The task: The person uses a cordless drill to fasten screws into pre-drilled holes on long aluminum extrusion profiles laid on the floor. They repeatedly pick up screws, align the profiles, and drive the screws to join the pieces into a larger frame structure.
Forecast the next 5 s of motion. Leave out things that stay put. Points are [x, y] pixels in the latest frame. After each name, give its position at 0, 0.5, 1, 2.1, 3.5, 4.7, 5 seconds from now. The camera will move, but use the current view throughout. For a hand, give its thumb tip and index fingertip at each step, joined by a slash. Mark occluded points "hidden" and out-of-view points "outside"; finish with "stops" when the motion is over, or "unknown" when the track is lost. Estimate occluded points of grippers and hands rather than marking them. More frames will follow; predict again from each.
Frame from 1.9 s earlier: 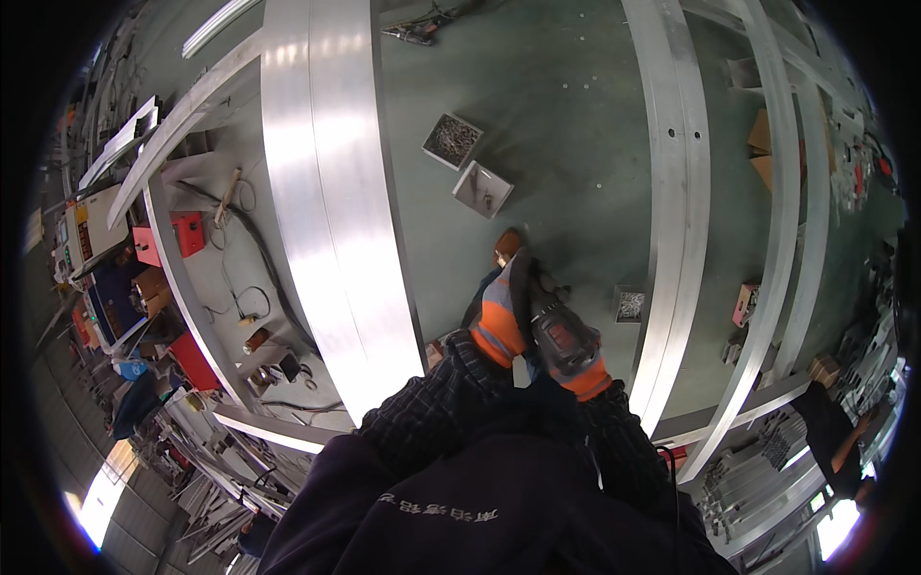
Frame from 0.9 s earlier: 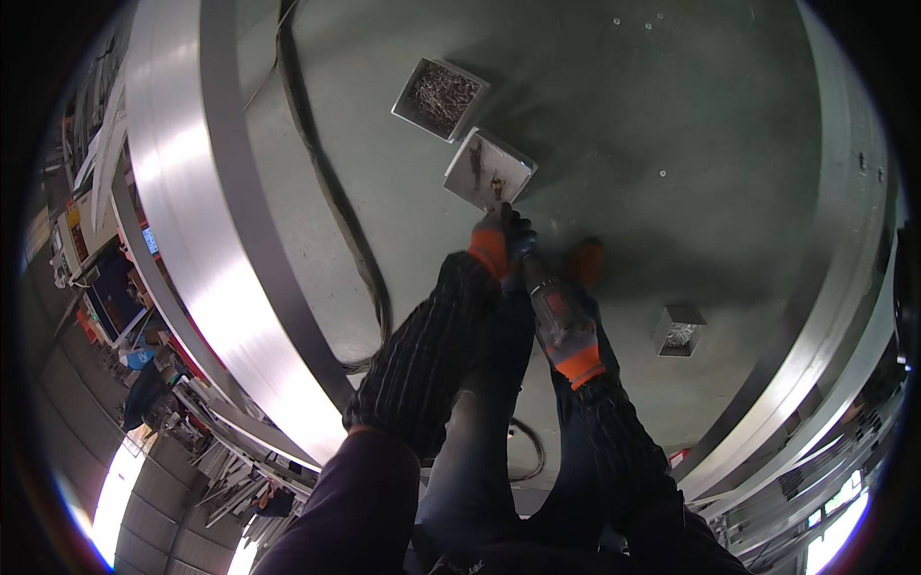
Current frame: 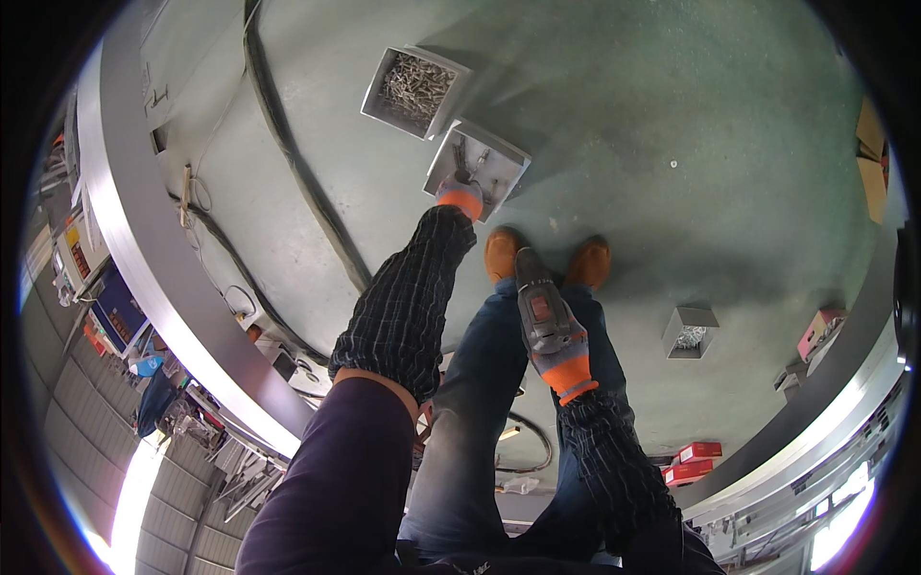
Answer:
cordless drill: [544, 308] [550, 300] [543, 296] [548, 292] [589, 391] hidden hidden
thin drill bit: [459, 155] hidden hidden [479, 161] [470, 208] hidden hidden
left hand: [472, 181]/[469, 178] [473, 171]/[457, 161] [465, 184]/[449, 182] [470, 157]/[469, 162] [463, 221]/[467, 215] unknown
right hand: [558, 312]/[543, 297] [556, 312]/[543, 291] [534, 314]/[530, 293] [537, 311]/[536, 286] [568, 413]/[562, 382] unknown

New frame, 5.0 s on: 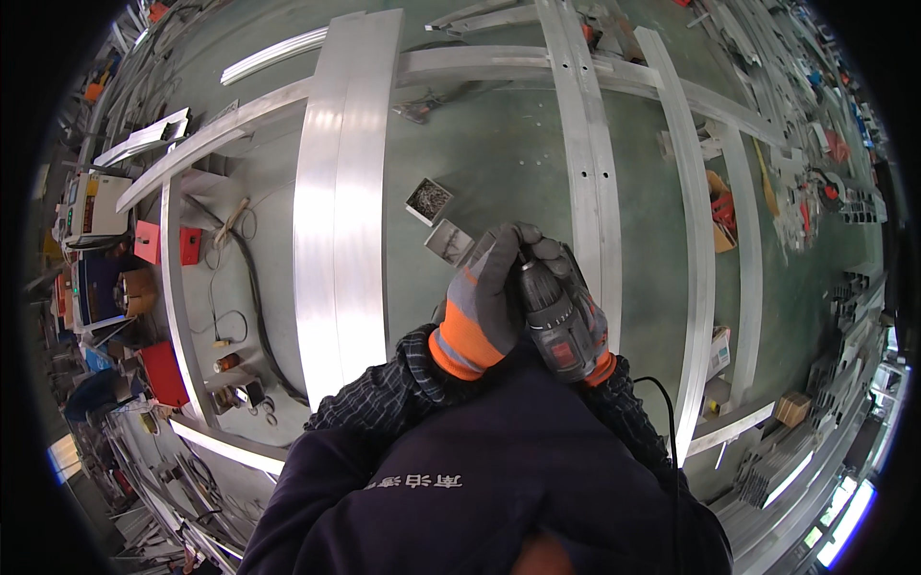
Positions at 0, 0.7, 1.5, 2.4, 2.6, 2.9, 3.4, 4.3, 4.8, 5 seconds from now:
cordless drill: [557, 319] [553, 326] [562, 304] [552, 295] [552, 296] [556, 298] [554, 290] [537, 277] [378, 235] [331, 215]
thin drill bit: [521, 257] [519, 266] [546, 280] [526, 260] [522, 256] [531, 263] [515, 272] [472, 248] [326, 213] hidden
left hand: [508, 239]/[543, 249] [524, 273]/[536, 254] [549, 318]/[571, 259] [518, 262]/[537, 255] [545, 292]/[543, 249] [552, 300]/[541, 243] [564, 295]/[545, 242] [497, 283]/[506, 248] [357, 220]/[361, 221] [322, 196]/[322, 204]
right hand: [536, 318]/[536, 284] [531, 329]/[539, 299] [527, 312]/[531, 282] [530, 310]/[536, 275] [528, 316]/[538, 276] [530, 319]/[540, 284] [524, 311]/[529, 271] [536, 284]/[523, 261] [496, 274]/[509, 239] [507, 275]/[526, 249]

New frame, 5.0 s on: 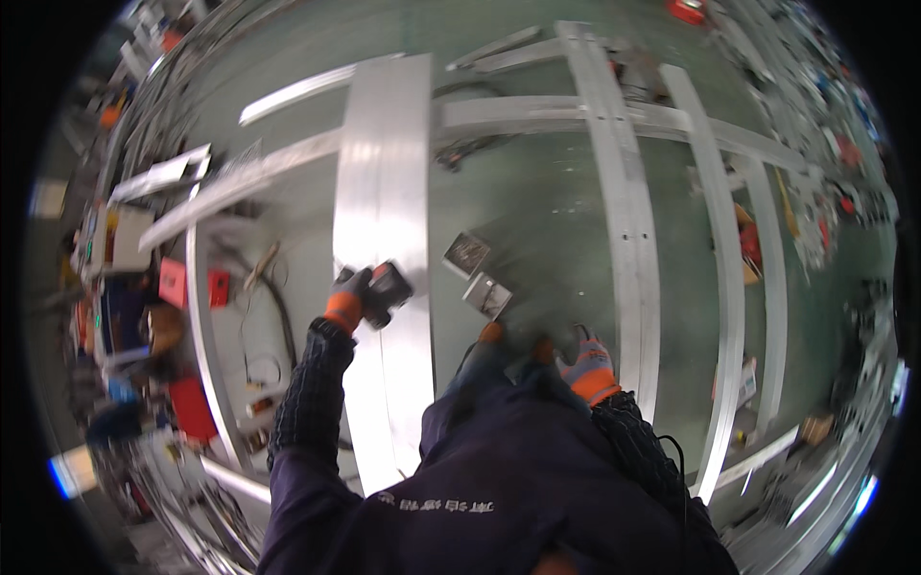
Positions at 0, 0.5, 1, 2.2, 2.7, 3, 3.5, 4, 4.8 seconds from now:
cordless drill: [378, 293] [336, 281] [391, 278] [391, 278] [391, 278] [391, 278] [391, 278] hidden hidden
narrow drilled aluminum profile: [629, 342] [629, 342] [629, 342] [595, 312] [582, 318] [570, 312] [550, 325] [517, 316] [466, 295]
narrow drilled aluminum profile: [649, 342] [649, 342] [649, 342] [674, 275] [662, 283] [682, 285] [692, 279] [705, 292] [500, 287]
stacked pair of aluminum profiles: [731, 302] [731, 302] [731, 302] [731, 302] [731, 302] [731, 302] [731, 302] [731, 302] [787, 384]
left hand: [367, 271]/[367, 277] [321, 247]/[318, 263] [511, 273]/[504, 261] [601, 295]/[582, 283] [594, 304]/[599, 291] [600, 290]/[598, 285] [594, 292]/[591, 295] [579, 278]/[571, 281] [708, 298]/[740, 297]
right hand: [557, 352]/[574, 325] [556, 349]/[579, 340] [634, 387]/[643, 385] [617, 342]/[626, 344] [614, 339]/[612, 340] [635, 341]/[632, 341] [638, 337]/[636, 338] [635, 335]/[646, 337] [692, 385]/[716, 390]

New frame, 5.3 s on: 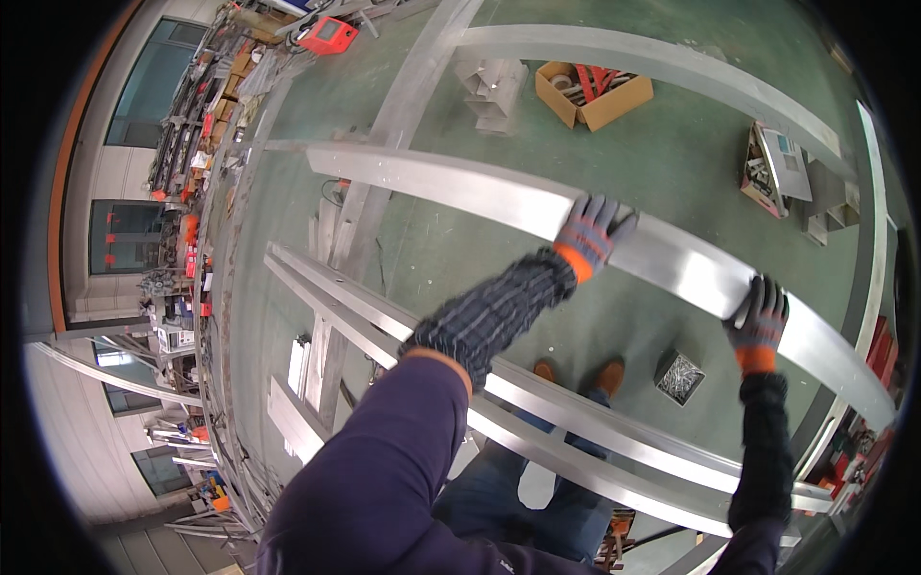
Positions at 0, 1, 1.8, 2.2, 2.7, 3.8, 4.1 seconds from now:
stacked pair of aluminum profiles: [655, 252] [655, 244] [589, 241] [487, 210] [462, 216] [493, 206] [514, 217]
left hand: [611, 248]/[633, 213] [609, 261]/[637, 206] [514, 260]/[490, 224] [385, 139]/[367, 135] [450, 134]/[443, 117] [451, 61]/[444, 57] [515, 98]/[518, 84]
right hand: [737, 314]/[760, 275] [733, 316]/[754, 256] [673, 301]/[707, 246] [526, 199]/[548, 175] [533, 217]/[546, 204] [512, 219]/[535, 210] [499, 214]/[523, 206]

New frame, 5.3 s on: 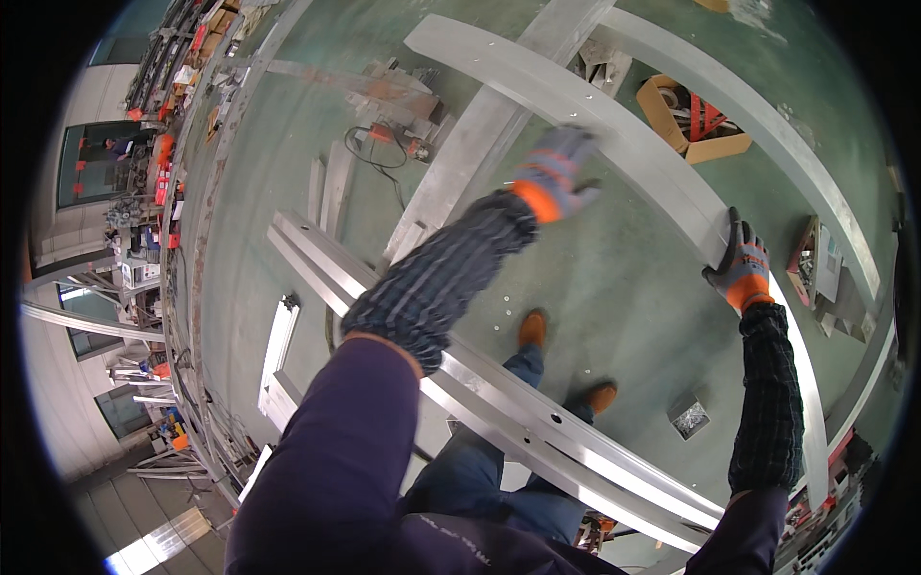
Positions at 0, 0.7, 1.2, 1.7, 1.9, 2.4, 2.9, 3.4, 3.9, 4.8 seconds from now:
stacked pair of aluminum profiles: [702, 216] [696, 214] [697, 219] [707, 216] [670, 243] [730, 362] [781, 437] [791, 424] [825, 419] [798, 419]
left hand: [592, 187]/[590, 136] [500, 111]/[468, 91] [479, 200]/[449, 172] [557, 308]/[557, 275] [506, 366]/[508, 338] [593, 433]/[599, 399] [731, 469]/[772, 432] [770, 442]/[807, 410] [809, 428]/[844, 397] [777, 434]/[801, 403]
right hand: [714, 272]/[736, 207] [715, 271]/[739, 211] [716, 270]/[737, 213] [715, 267]/[739, 206] [678, 298]/[703, 227] [672, 366]/[706, 327] [724, 508]/[742, 507] [776, 488]/[789, 490] [816, 440]/[820, 449] [845, 374]/[856, 375]

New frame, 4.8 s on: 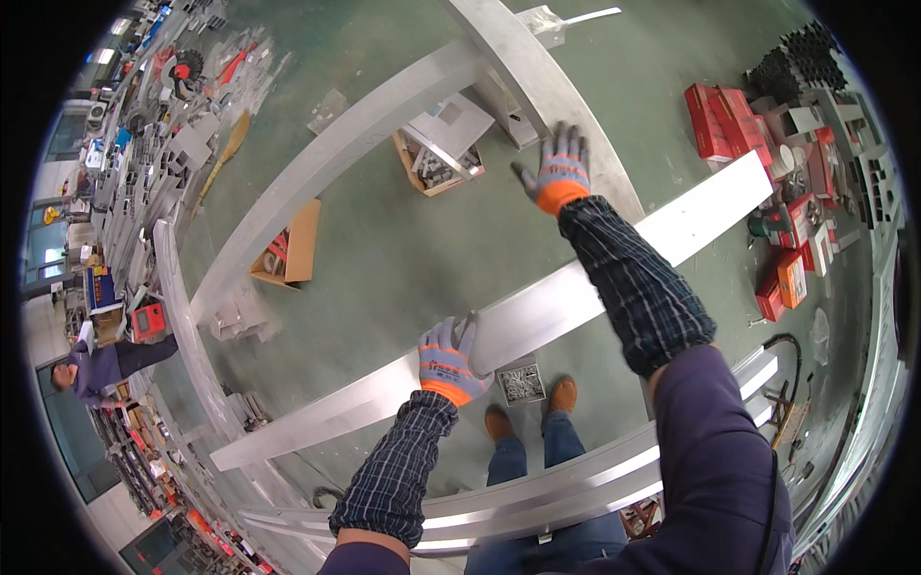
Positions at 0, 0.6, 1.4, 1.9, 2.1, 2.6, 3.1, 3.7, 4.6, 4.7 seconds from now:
stacked pair of aluminum profiles: [468, 345] [409, 385] [379, 383] [406, 351] [390, 404] stops
left hand: [490, 371]/[470, 317] [505, 372]/[484, 310] [384, 408]/[360, 362] [398, 385]/[374, 341] [328, 427]/[288, 376] unknown
right hand: [524, 167]/[550, 129] [478, 255]/[464, 211] [535, 331]/[505, 270] [503, 351]/[487, 297] [488, 470]/[491, 426] [538, 525]/[555, 494] [612, 528]/[633, 497] [561, 544]/[577, 512] [511, 552]/[528, 522] [494, 557]/[509, 528]

